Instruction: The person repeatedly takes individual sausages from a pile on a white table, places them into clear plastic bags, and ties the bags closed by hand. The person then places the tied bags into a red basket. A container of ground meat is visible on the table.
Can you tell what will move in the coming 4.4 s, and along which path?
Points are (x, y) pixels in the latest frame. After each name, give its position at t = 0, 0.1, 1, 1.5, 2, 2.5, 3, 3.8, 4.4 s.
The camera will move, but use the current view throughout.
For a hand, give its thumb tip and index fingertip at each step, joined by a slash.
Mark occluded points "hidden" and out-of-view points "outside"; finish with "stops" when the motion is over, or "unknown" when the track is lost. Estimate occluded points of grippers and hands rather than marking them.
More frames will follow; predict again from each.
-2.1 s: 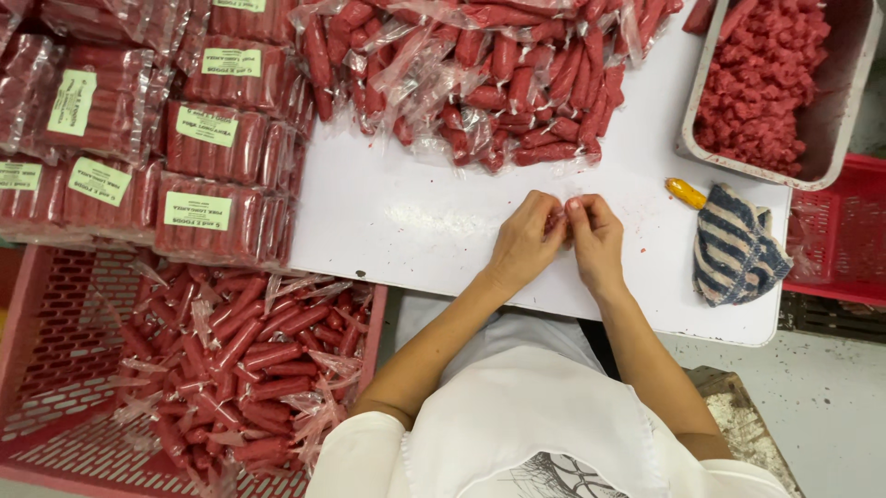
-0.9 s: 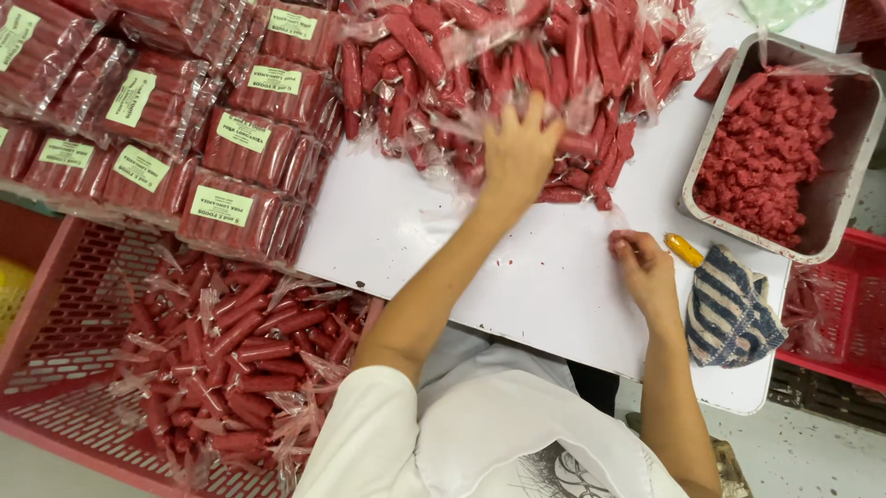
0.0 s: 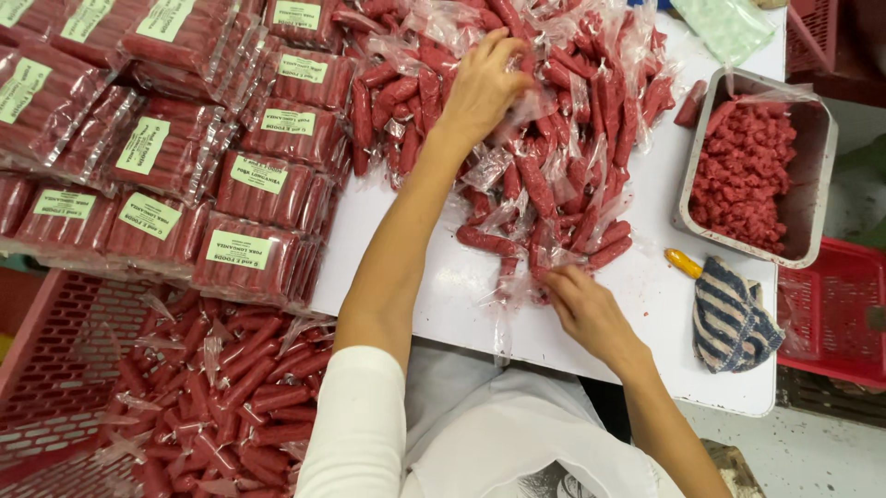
red sausage in clear wrapper: hidden hidden (566, 289) (599, 292) (590, 295) (585, 311) (584, 320) hidden hidden
red sausage in clear wrapper: (609, 253) (609, 253) (609, 253) (609, 253) (609, 253) (609, 253) (609, 253) (611, 255) (593, 335)
heap of wrapped red sausages: (533, 131) (539, 134) (522, 171) stops
left hand: (531, 97)/(533, 89) (545, 92)/(555, 83) (552, 292)/(548, 295) (590, 310)/(593, 295) (586, 301)/(582, 297) (582, 303)/(581, 305) (597, 316)/(591, 316) (383, 344)/(357, 342) (627, 308)/(632, 333)
right hand: (551, 294)/(542, 277) (552, 302)/(539, 286) (573, 264)/(581, 277) (611, 299)/(610, 312) (596, 308)/(594, 301) (586, 303)/(582, 290) (601, 293)/(593, 301) (569, 300)/(558, 279) (667, 250)/(666, 247)

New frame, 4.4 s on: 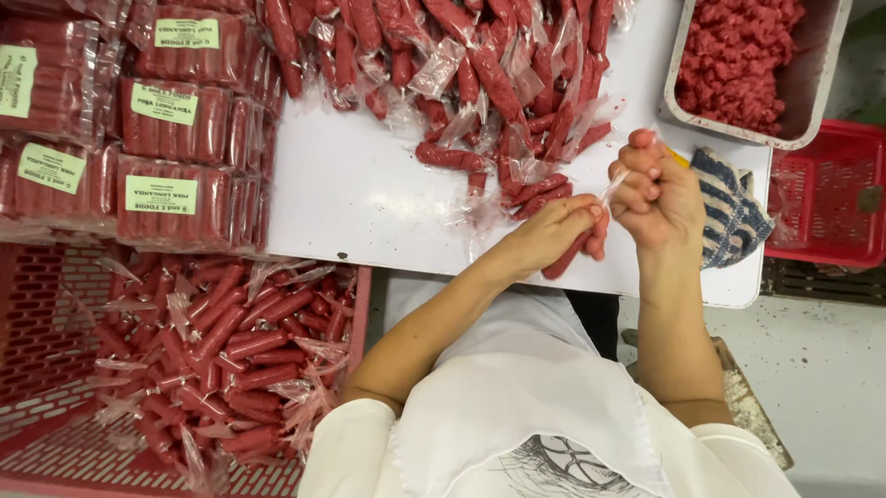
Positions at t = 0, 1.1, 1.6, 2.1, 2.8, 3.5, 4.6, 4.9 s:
red sausage in clear wrapper: (570, 249) (542, 193) (537, 227) (544, 218) (555, 215) hidden hidden hidden
red sausage in clear wrapper: (591, 137) (591, 137) (591, 137) (591, 137) (591, 137) (591, 137) (603, 257) (563, 190)
left hand: (603, 215)/(609, 241) (526, 222)/(526, 210) (544, 217)/(543, 213) (541, 208)/(540, 211) (554, 204)/(563, 195) (569, 227)/(569, 228) (645, 204)/(645, 228) (564, 213)/(560, 205)
right hand: (647, 144)/(645, 139) (540, 225)/(545, 224) (550, 214)/(544, 218) (552, 213)/(546, 198) (559, 209)/(552, 202) (621, 175)/(610, 183) (627, 153)/(626, 162) (584, 166)/(592, 174)

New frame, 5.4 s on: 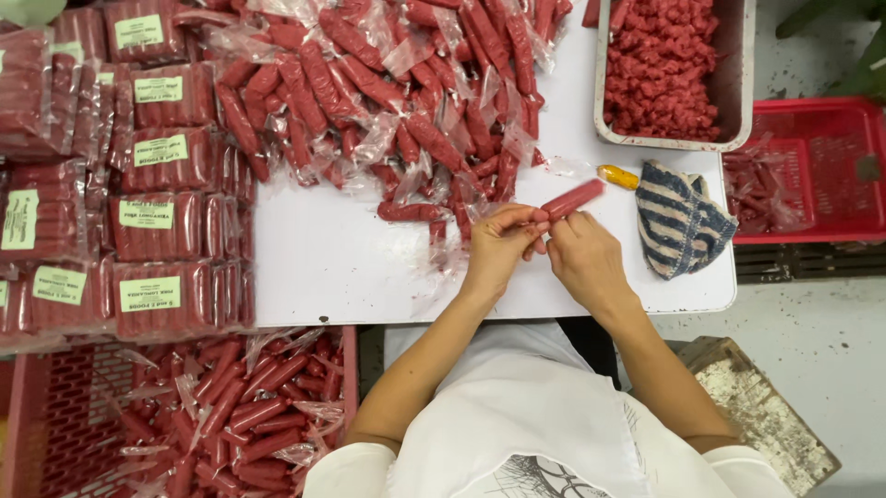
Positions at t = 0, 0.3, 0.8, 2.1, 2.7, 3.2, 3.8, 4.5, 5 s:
red sausage in clear wrapper: (570, 201) (541, 250) (547, 257) (554, 247) (346, 331) hidden hidden hidden hidden
red sausage in clear wrapper: hidden hidden hidden hidden hidden (584, 260) (516, 254) (540, 216) (471, 281)
left hand: (545, 225)/(545, 215) (548, 226)/(548, 214) (550, 233)/(547, 230) (555, 249)/(554, 251) (352, 326)/(343, 312) (611, 214)/(619, 225) (511, 220)/(540, 228) (539, 215)/(537, 212) (482, 254)/(475, 275)
right hand: (554, 232)/(557, 242) (577, 232)/(560, 244) (558, 229)/(555, 212) (595, 204)/(593, 209) (548, 171)/(554, 163) (625, 210)/(631, 202) (535, 166)/(540, 169) (542, 212)/(558, 209) (659, 126)/(641, 142)

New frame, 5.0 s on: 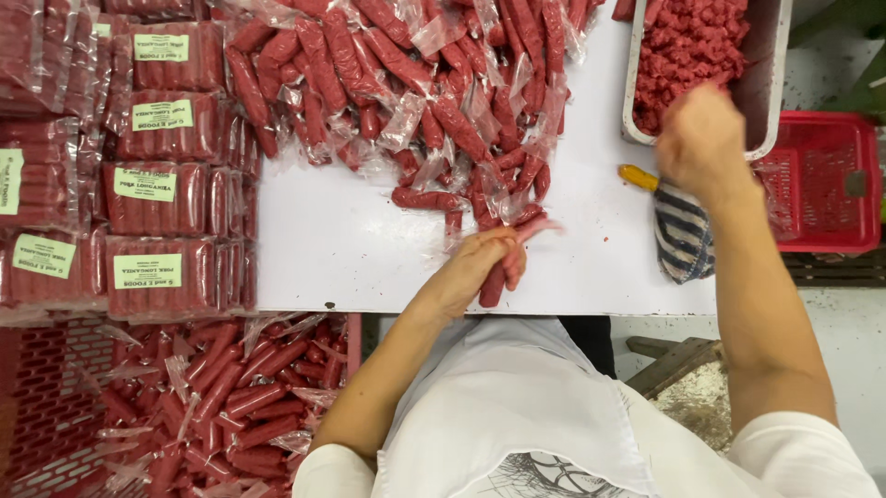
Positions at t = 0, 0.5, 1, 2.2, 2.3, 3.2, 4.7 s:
red sausage in clear wrapper: (498, 273) (521, 257) (541, 243) (538, 237) (550, 245) (363, 281) hidden
red sausage in clear wrapper: (428, 199) (428, 199) (428, 199) (428, 199) (428, 199) (432, 207) (527, 254)
left hand: (512, 245)/(504, 266) (584, 222)/(580, 223) (549, 240)/(548, 224) (530, 237)/(537, 235) (550, 252)/(552, 247) (373, 277)/(366, 261) (549, 219)/(563, 226)
right hand: (697, 127)/(675, 141) (616, 225)/(611, 221) (564, 240)/(561, 238) (543, 227)/(540, 224) (562, 218)/(558, 223) (459, 213)/(457, 207) (609, 208)/(578, 173)

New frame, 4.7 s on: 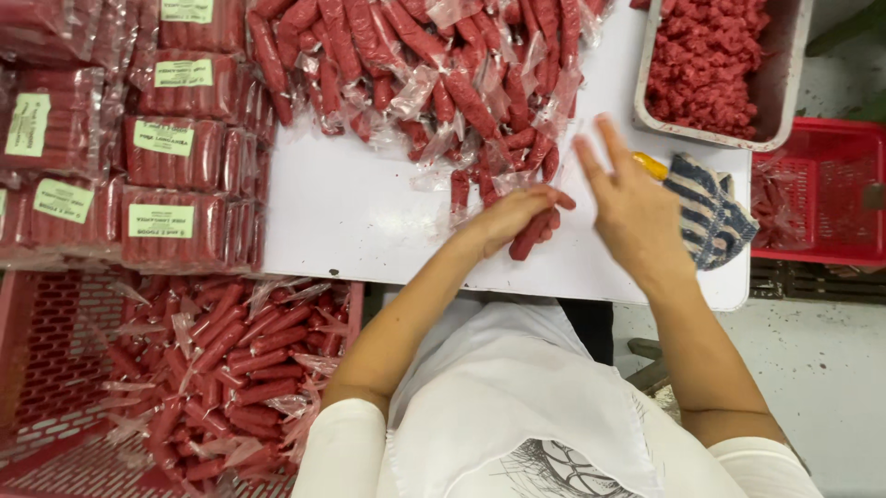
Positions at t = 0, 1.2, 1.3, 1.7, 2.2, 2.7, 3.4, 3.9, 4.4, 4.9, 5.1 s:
red sausage in clear wrapper: (530, 232) (567, 197) (561, 177) (535, 240) (549, 247) (531, 226) (552, 239) (366, 266) hidden hidden hidden
red sausage in clear wrapper: hidden hidden hidden hidden hidden hidden (522, 212) (535, 217) (548, 221) (518, 221) (518, 221)
red sausage in clear wrapper: hidden hidden hidden hidden hidden hidden hidden hidden hidden (508, 168) (482, 194)
left hand: (554, 198)/(568, 206) (534, 208)/(531, 198) (530, 200)/(528, 192) (548, 217)/(548, 206) (554, 227)/(550, 222) (525, 211)/(530, 214) (556, 239)/(557, 237) (364, 261)/(351, 251) (571, 183)/(571, 165) (501, 166)/(503, 153) (486, 158)/(497, 158)
right hand: (613, 179)/(583, 141) (543, 218)/(541, 217) (539, 211)/(538, 209) (561, 223)/(546, 226) (561, 227)/(558, 216) (538, 213)/(532, 207) (597, 179)/(597, 192) (470, 202)/(474, 200) (612, 142)/(599, 140) (536, 113)/(529, 117) (562, 123)/(574, 68)

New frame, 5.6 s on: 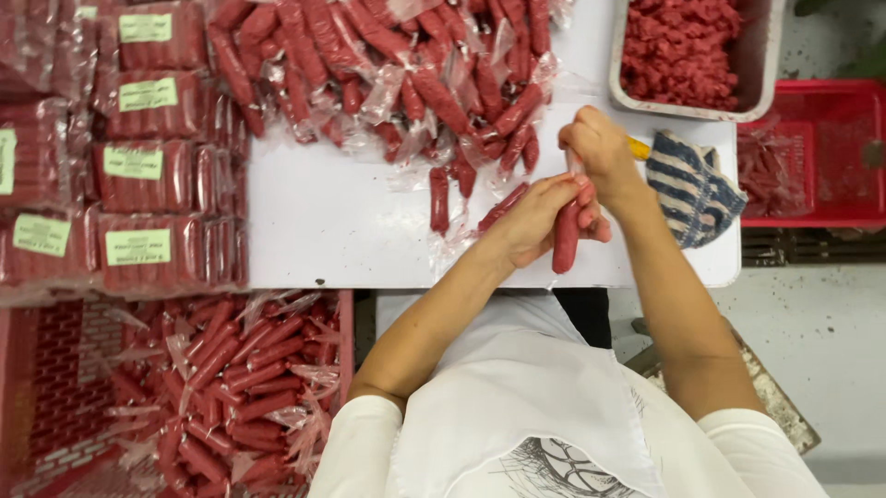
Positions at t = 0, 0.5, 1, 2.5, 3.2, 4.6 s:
red sausage in clear wrapper: (566, 232) (501, 214) (514, 225) (568, 207) hidden hidden
left hand: (587, 178)/(590, 199) (490, 241)/(497, 238) (510, 195)/(509, 186) (572, 207)/(578, 204) (488, 188)/(493, 170) (530, 188)/(546, 187)
right hand: (558, 143)/(561, 144) (506, 201)/(517, 205) (540, 207)/(521, 220) (584, 187)/(583, 185) (546, 192)/(546, 194) (553, 189)/(546, 157)

